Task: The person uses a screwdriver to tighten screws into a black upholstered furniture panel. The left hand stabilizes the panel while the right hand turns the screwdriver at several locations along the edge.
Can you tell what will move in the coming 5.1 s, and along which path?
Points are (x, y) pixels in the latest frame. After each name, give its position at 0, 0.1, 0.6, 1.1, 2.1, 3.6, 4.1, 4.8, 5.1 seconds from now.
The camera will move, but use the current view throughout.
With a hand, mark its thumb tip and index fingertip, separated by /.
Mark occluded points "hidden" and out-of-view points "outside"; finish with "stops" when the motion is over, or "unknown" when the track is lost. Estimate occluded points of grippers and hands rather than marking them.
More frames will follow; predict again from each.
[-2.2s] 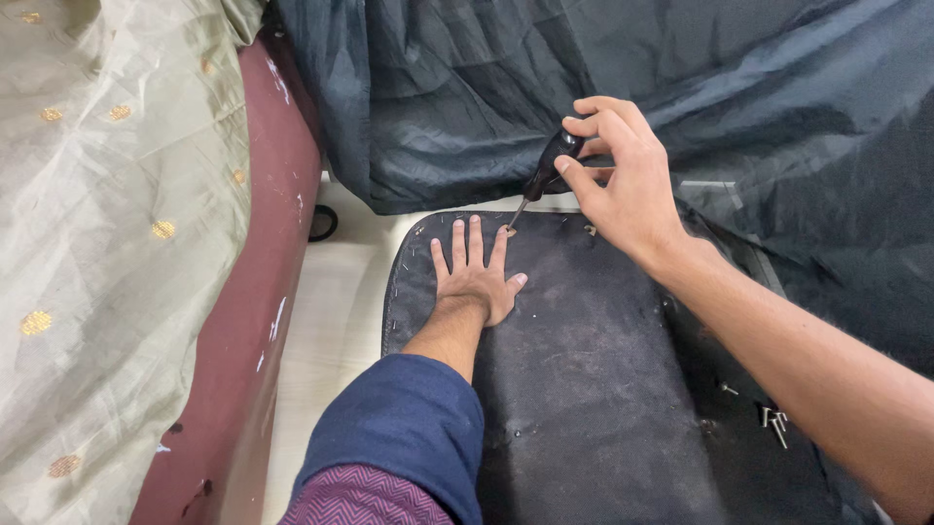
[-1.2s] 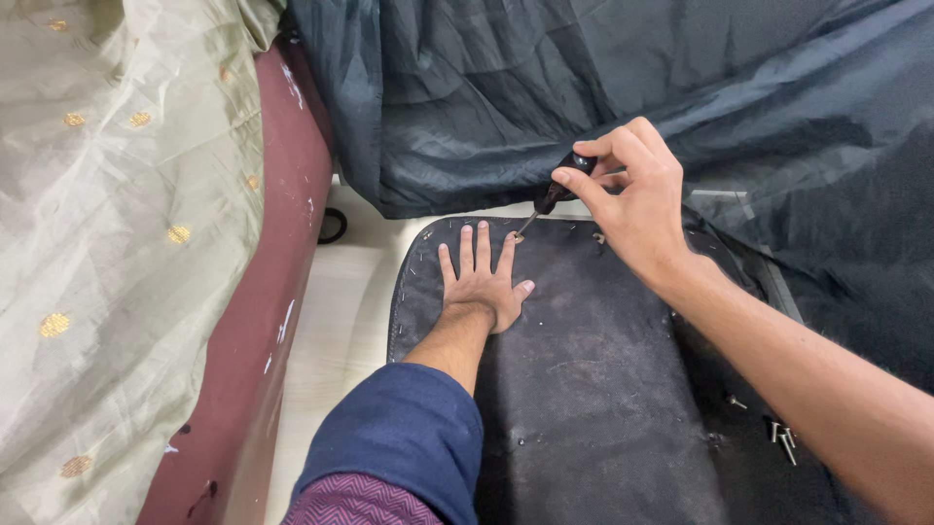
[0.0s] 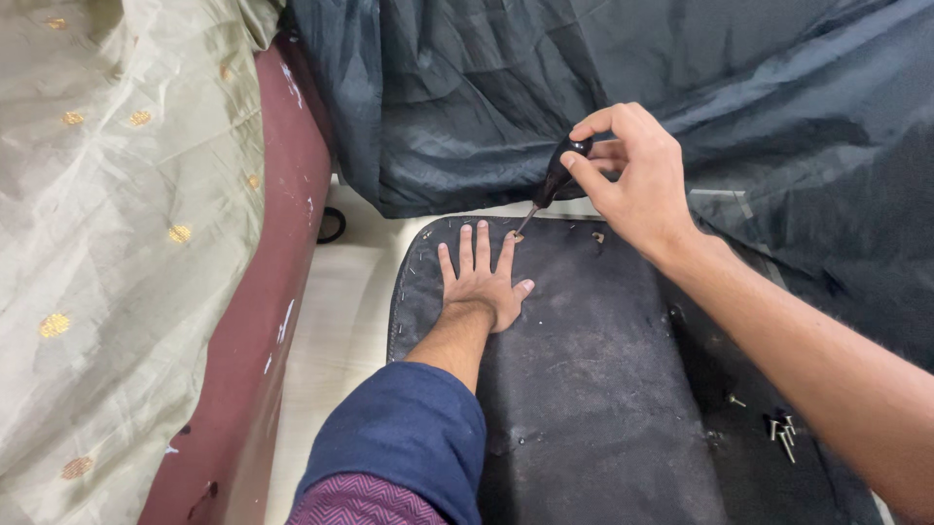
right hand: (570, 156)/(580, 135) (564, 156)/(581, 141) (546, 170)/(561, 142) (558, 161)/(574, 135) (557, 162)/(591, 147) (557, 161)/(567, 140) (557, 161)/(571, 136) (557, 152)/(575, 138) (554, 157)/(560, 128)

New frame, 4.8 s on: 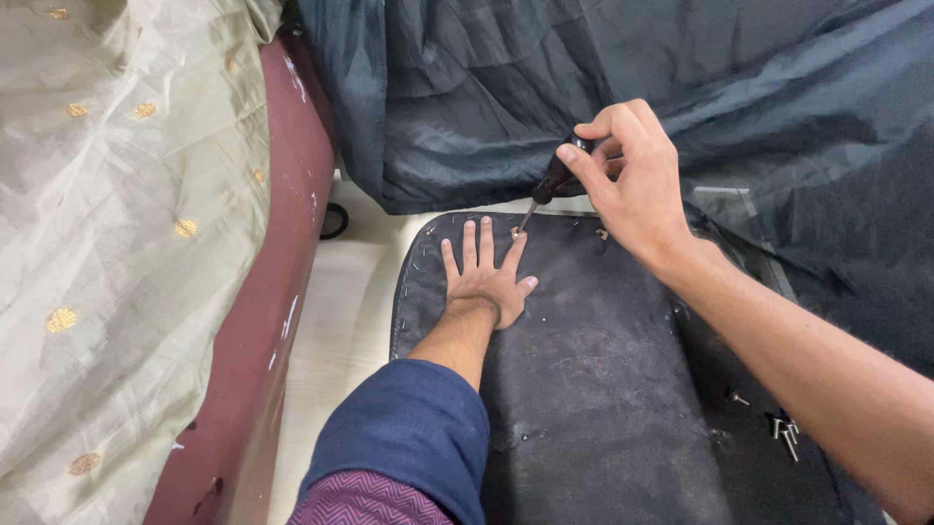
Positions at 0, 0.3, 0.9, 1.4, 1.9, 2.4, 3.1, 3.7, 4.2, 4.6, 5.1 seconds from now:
black-handled screwdriver: (553, 178) (547, 174) (548, 173) (556, 174) (562, 188) (548, 171) (561, 179) (561, 187) (557, 182) (566, 199) (630, 221)
right hand: (566, 149)/(584, 134) (563, 154)/(569, 124) (559, 156)/(579, 128) (567, 157)/(589, 122) (545, 158)/(607, 150) (565, 161)/(564, 109) (562, 165)/(586, 129) (565, 167)/(593, 145) (566, 172)/(573, 136) (563, 173)/(627, 176) (679, 217)/(691, 222)

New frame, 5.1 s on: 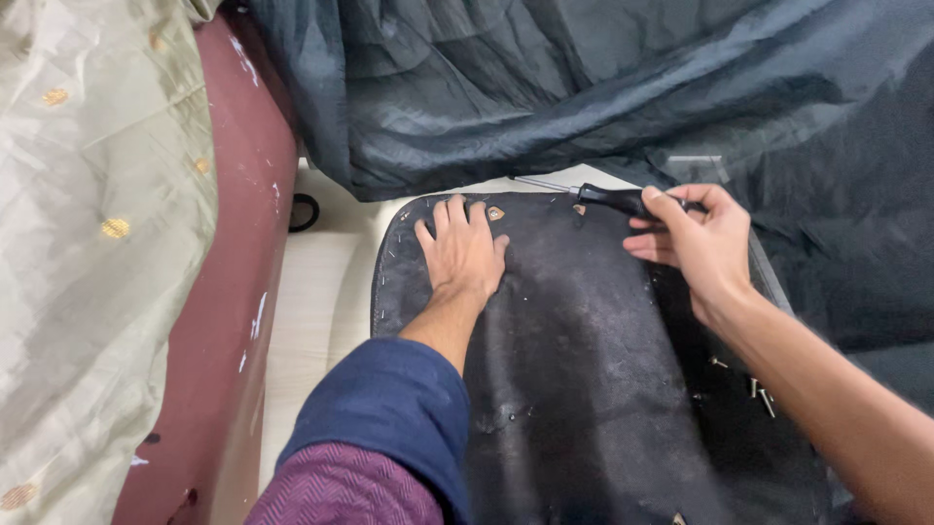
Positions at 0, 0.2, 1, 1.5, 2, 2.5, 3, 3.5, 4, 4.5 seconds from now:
black-handled screwdriver: (601, 197) (598, 242) (576, 285) (597, 294) (749, 293) (751, 301) (709, 291) (691, 292) (706, 265) (706, 265)
silver screw: (719, 363) (719, 363) (719, 363) (719, 363) (719, 363) (730, 370) (700, 308) (651, 285) (661, 307) (672, 339)
left hand: (505, 243)/(478, 206) (496, 221)/(480, 205) (498, 229)/(489, 209) (541, 275)/(534, 241) (693, 371)/(707, 342) (713, 375)/(719, 370) (686, 304)/(679, 296) (643, 289)/(635, 280) (657, 305)/(635, 280) (663, 344)/(640, 312)
right hand: (649, 190)/(662, 195) (622, 258)/(629, 266) (578, 317)/(588, 313) (610, 317)/(587, 322) (723, 318)/(734, 334) (722, 331)/(730, 341) (692, 325)/(685, 318) (665, 337)/(679, 277) (662, 324)/(650, 297) (667, 345)/(658, 326)

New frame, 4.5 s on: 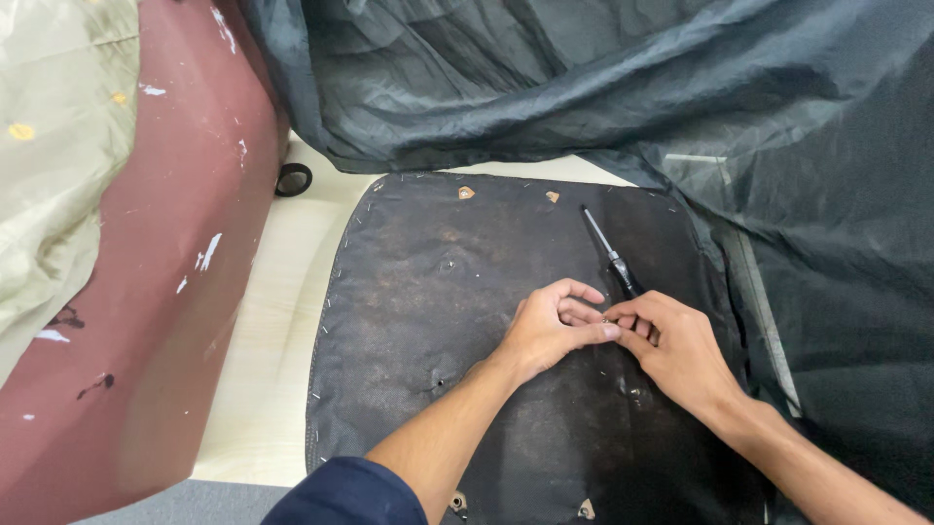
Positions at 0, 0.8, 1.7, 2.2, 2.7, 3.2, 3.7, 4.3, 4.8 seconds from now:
silver screw: (613, 325) (646, 276) (607, 262) (608, 263) (616, 266) (615, 261) stops
left hand: (610, 331)/(595, 300) (594, 333)/(576, 275) (599, 335)/(590, 264) (598, 338)/(585, 240) stops
right hand: (617, 334)/(611, 315) (648, 283)/(652, 269) (612, 269)/(612, 259) (614, 271)/(611, 260) (602, 271)/(623, 269) (594, 267)/(627, 256) (596, 268)/(636, 281) (598, 261)/(624, 269) (607, 261)/(621, 258)

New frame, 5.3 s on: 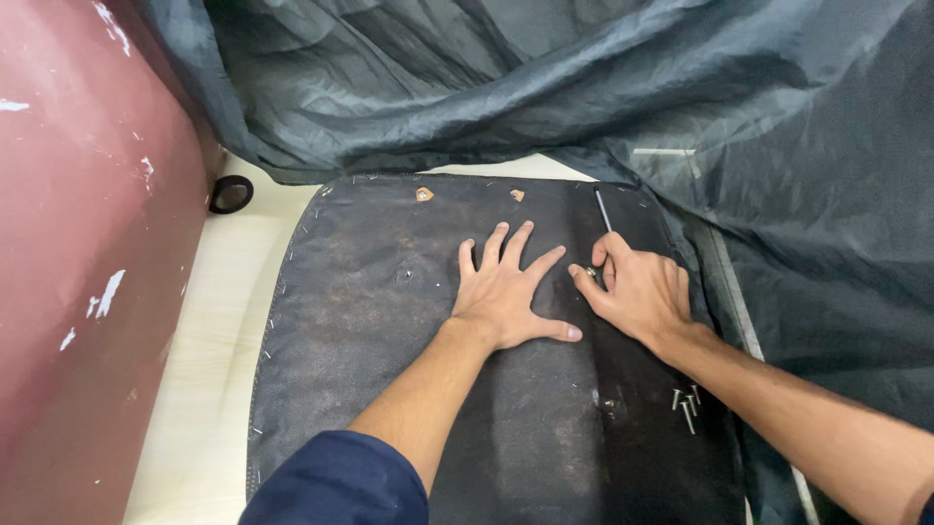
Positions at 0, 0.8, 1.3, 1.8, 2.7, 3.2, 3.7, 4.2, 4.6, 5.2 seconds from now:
left hand: (576, 340)/(558, 249) (564, 298)/(547, 245) stops
right hand: (575, 272)/(603, 267) (586, 277)/(592, 267) (570, 277)/(605, 269) (577, 270)/(600, 273) (580, 277)/(593, 263) (571, 270)/(607, 288) (582, 273)/(598, 269) (587, 281)/(593, 268) (575, 271)/(603, 279) (577, 266)/(604, 279)

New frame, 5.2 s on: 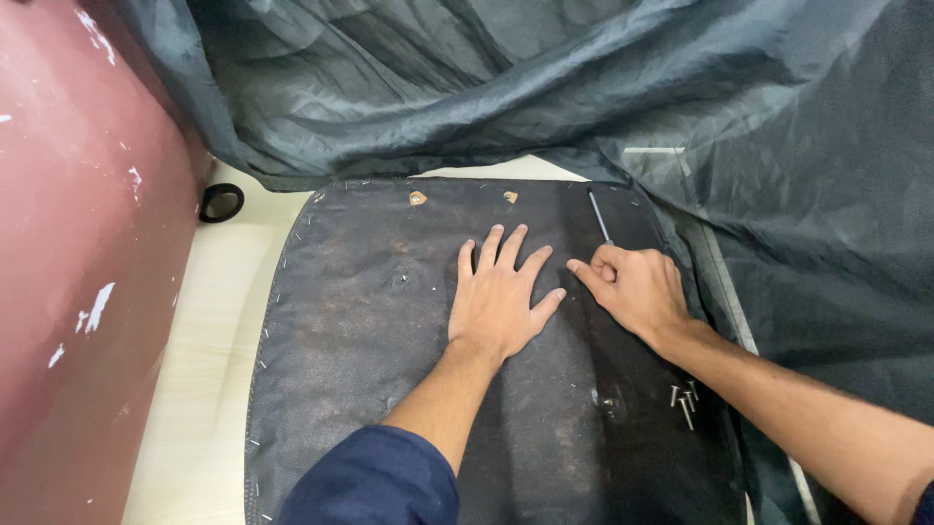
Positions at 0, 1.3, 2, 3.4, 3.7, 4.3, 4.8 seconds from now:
black-handled screwdriver: (609, 244) (609, 244) (609, 244) (688, 215) (685, 212) stops
left hand: (560, 293)/(544, 244) (560, 294)/(544, 245) (558, 293)/(541, 245) (599, 289)/(588, 271) (601, 288)/(592, 271) stops
right hand: (574, 266)/(600, 278) (585, 280)/(586, 267) (610, 333)/(603, 285) (680, 194)/(735, 136) (679, 192)/(731, 132) (680, 189)/(717, 130) (693, 179)/(696, 120)

